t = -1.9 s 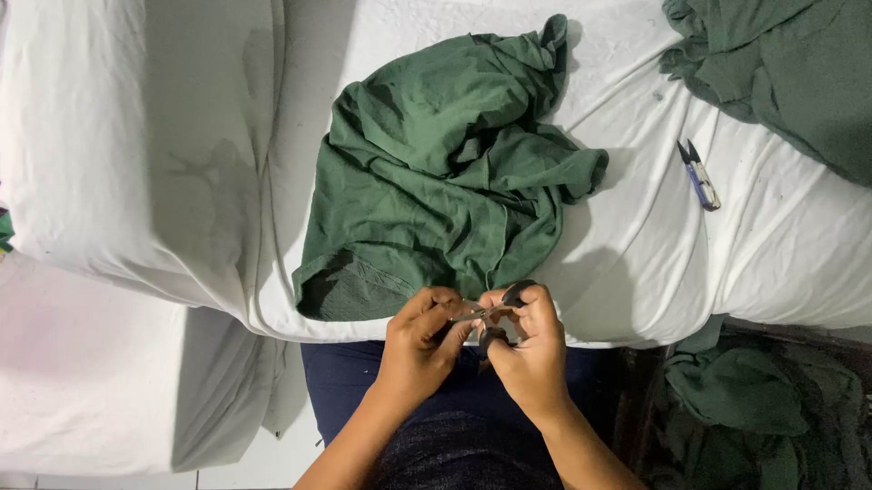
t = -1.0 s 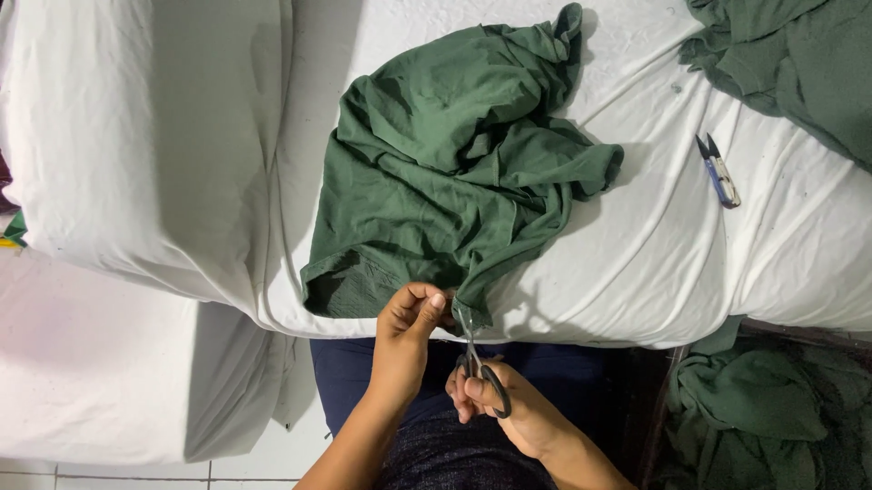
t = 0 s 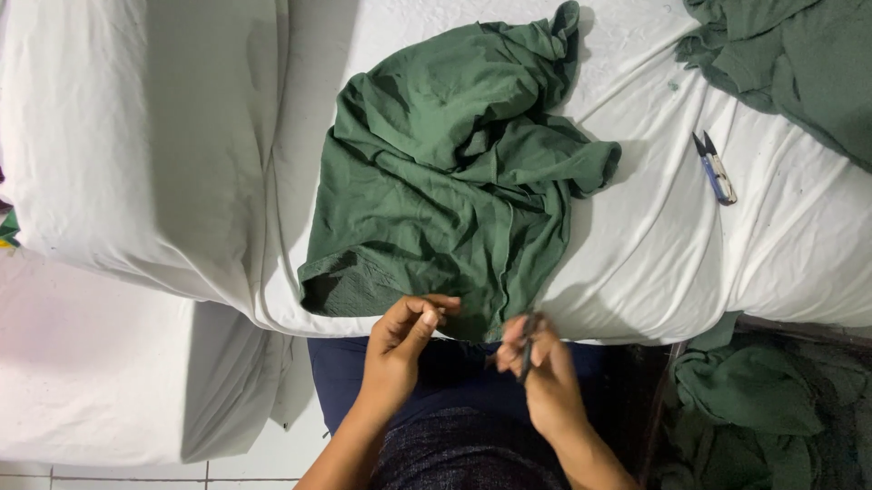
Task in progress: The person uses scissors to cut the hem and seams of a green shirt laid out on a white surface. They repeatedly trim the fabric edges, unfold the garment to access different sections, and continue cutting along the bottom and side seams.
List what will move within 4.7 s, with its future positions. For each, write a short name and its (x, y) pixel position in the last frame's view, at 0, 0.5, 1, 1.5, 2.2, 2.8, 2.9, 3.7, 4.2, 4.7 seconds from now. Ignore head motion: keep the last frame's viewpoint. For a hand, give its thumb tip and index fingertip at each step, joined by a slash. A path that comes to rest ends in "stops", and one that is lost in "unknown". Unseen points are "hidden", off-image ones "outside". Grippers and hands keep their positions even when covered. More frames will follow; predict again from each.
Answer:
black-handled scissors: (526, 346) (533, 300) (556, 307) (530, 326) (522, 342) (550, 326) (553, 333) (535, 333) (546, 311) (518, 288)
left hand: (434, 312)/(439, 322) (480, 352)/(474, 316) (474, 319)/(467, 303) (495, 335)/(477, 303) (464, 300)/(470, 279) (472, 308)/(467, 286) (470, 307)/(466, 285) (470, 298)/(465, 269) (465, 298)/(461, 262) (459, 282)/(453, 250)
right hand: (507, 346)/(510, 340) (507, 309)/(530, 300) (517, 312)/(527, 298) (495, 314)/(517, 309) (487, 329)/(515, 322) (509, 316)/(529, 312) (512, 319)/(537, 316) (502, 339)/(534, 314) (518, 320)/(524, 285) (514, 315)/(523, 297)

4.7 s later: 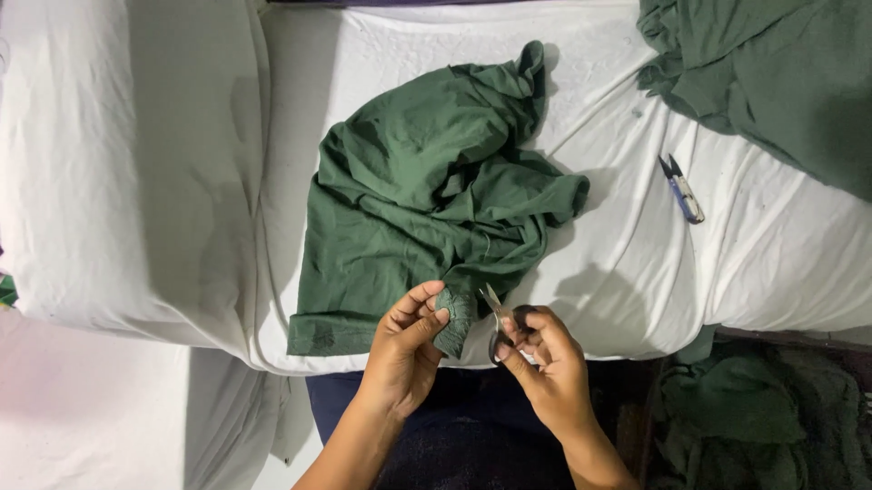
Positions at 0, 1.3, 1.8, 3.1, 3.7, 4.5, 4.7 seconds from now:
black-handled scissors: (501, 320) (533, 335) (551, 325) (532, 318) (514, 325) (489, 335) (488, 332)
left hand: (445, 316)/(438, 285) (460, 316)/(454, 301) (460, 318)/(454, 296) (449, 317)/(448, 296) stops
right hand: (499, 347)/(507, 329) (500, 321)/(525, 309) (515, 331)/(523, 329) (497, 317)/(519, 306) (486, 336)/(489, 317) (475, 360)/(509, 338) (476, 358)/(508, 337)

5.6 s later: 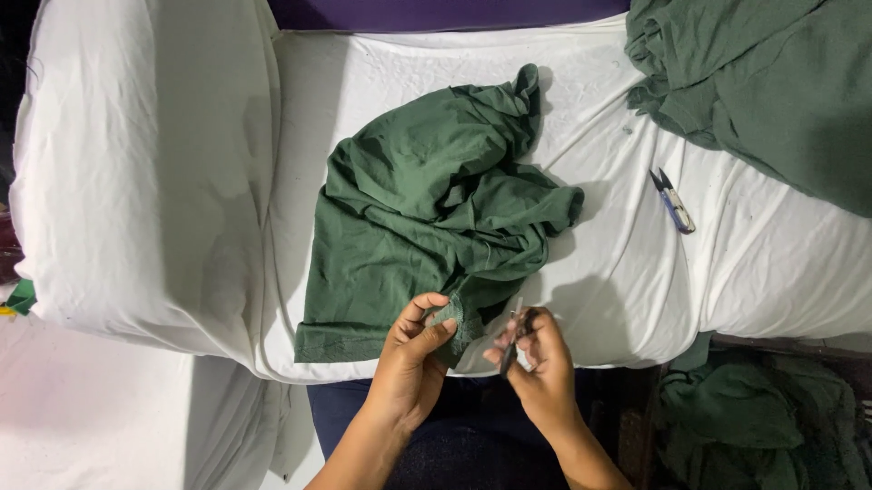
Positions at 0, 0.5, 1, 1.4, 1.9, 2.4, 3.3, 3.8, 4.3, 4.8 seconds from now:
black-handled scissors: (515, 335) (514, 320) (531, 318) (504, 320) (511, 327) (517, 323) (502, 326) (499, 326) (503, 324) (541, 305)
left hand: (454, 324)/(443, 304) (460, 323)/(447, 305) (463, 330)/(451, 302) (467, 323)/(464, 299) (476, 321)/(476, 304) (479, 325)/(480, 299) (467, 311)/(469, 287) (466, 311)/(468, 287) (470, 317)/(468, 291) (461, 328)/(449, 302)
right hand: (487, 354)/(506, 332) (489, 324)/(511, 314) (498, 319)/(516, 312) (478, 332)/(504, 313) (495, 320)/(507, 308) (496, 317)/(511, 310) (496, 346)/(522, 332) (511, 339)/(527, 335) (487, 340)/(516, 340) (502, 313)/(527, 304)

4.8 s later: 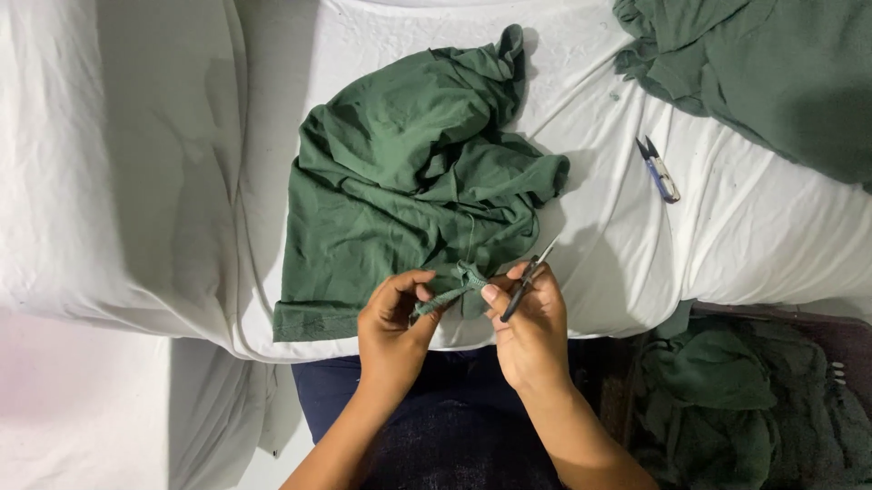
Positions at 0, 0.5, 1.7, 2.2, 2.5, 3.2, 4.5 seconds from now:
green shirt: (406, 186) (406, 186) (412, 185) (413, 189) (415, 190) (418, 196) (437, 186)
black-handled scissors: (526, 279) (518, 281) (558, 277) (544, 248) (552, 252) (605, 242) (513, 264)
left hand: (445, 304)/(432, 277) (488, 333)/(486, 318) (401, 277)/(391, 271) (473, 323)/(468, 300) (471, 346)/(447, 351) (337, 266)/(328, 262) (397, 314)/(410, 283)
right hand: (486, 288)/(512, 278) (484, 285)/(508, 277) (521, 288)/(553, 278) (509, 249)/(535, 246) (513, 246)/(533, 248) (568, 242)/(591, 245) (476, 284)/(496, 276)

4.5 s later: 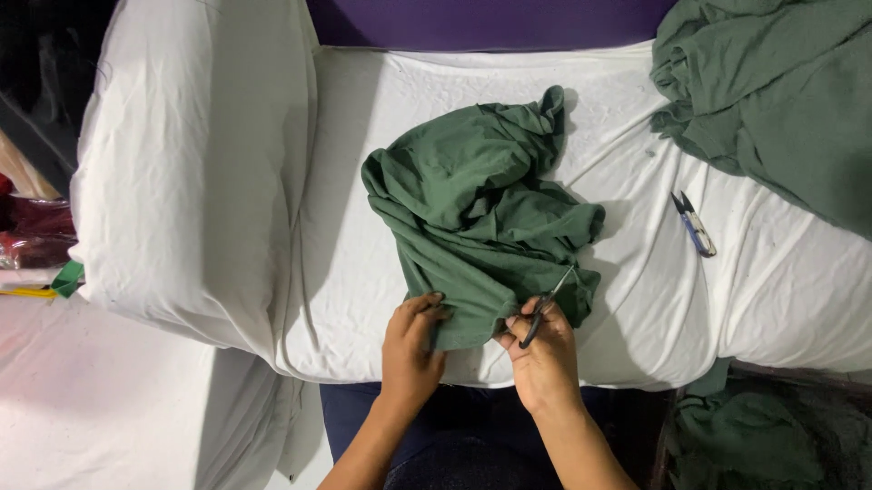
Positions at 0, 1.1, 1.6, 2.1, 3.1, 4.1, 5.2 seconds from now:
green shirt: (477, 225) (451, 230) (474, 258) (483, 252) (499, 244) (495, 245) (511, 237)
black-handled scissors: (545, 304) (558, 279) (537, 252) (635, 182) (612, 272) (564, 334) (487, 338)
left hand: (431, 343)/(445, 313) (270, 264)/(289, 272) (335, 306)/(360, 303) (323, 293)/(336, 290) (386, 353)/(371, 305) (382, 327)/(351, 308) (426, 322)/(435, 322)
right hand: (508, 320)/(528, 313) (546, 280)/(551, 271) (512, 258)/(545, 228) (598, 191)/(631, 192) (585, 266)/(622, 260) (537, 322)/(575, 315) (455, 357)/(480, 295)

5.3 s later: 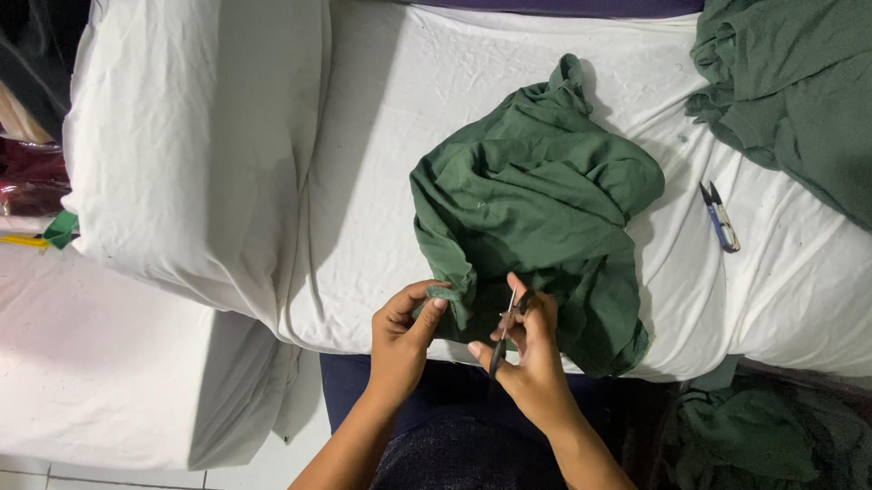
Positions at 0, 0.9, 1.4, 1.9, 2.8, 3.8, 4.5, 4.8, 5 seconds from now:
black-handled scissors: (504, 329) (482, 329) (508, 314) (479, 301) (486, 290) (465, 331) (462, 326) stops
left hand: (442, 300)/(448, 287) (458, 305)/(467, 296) (456, 304)/(453, 289) (452, 298)/(445, 295) (444, 288)/(449, 290) (427, 284)/(436, 288) (426, 285)/(434, 294) stops
right hand: (473, 348)/(511, 278) (492, 352)/(515, 337) (490, 338)/(518, 309) (459, 307)/(483, 292) (468, 297)/(492, 286) (464, 349)/(469, 366) (469, 338)/(467, 368) stops

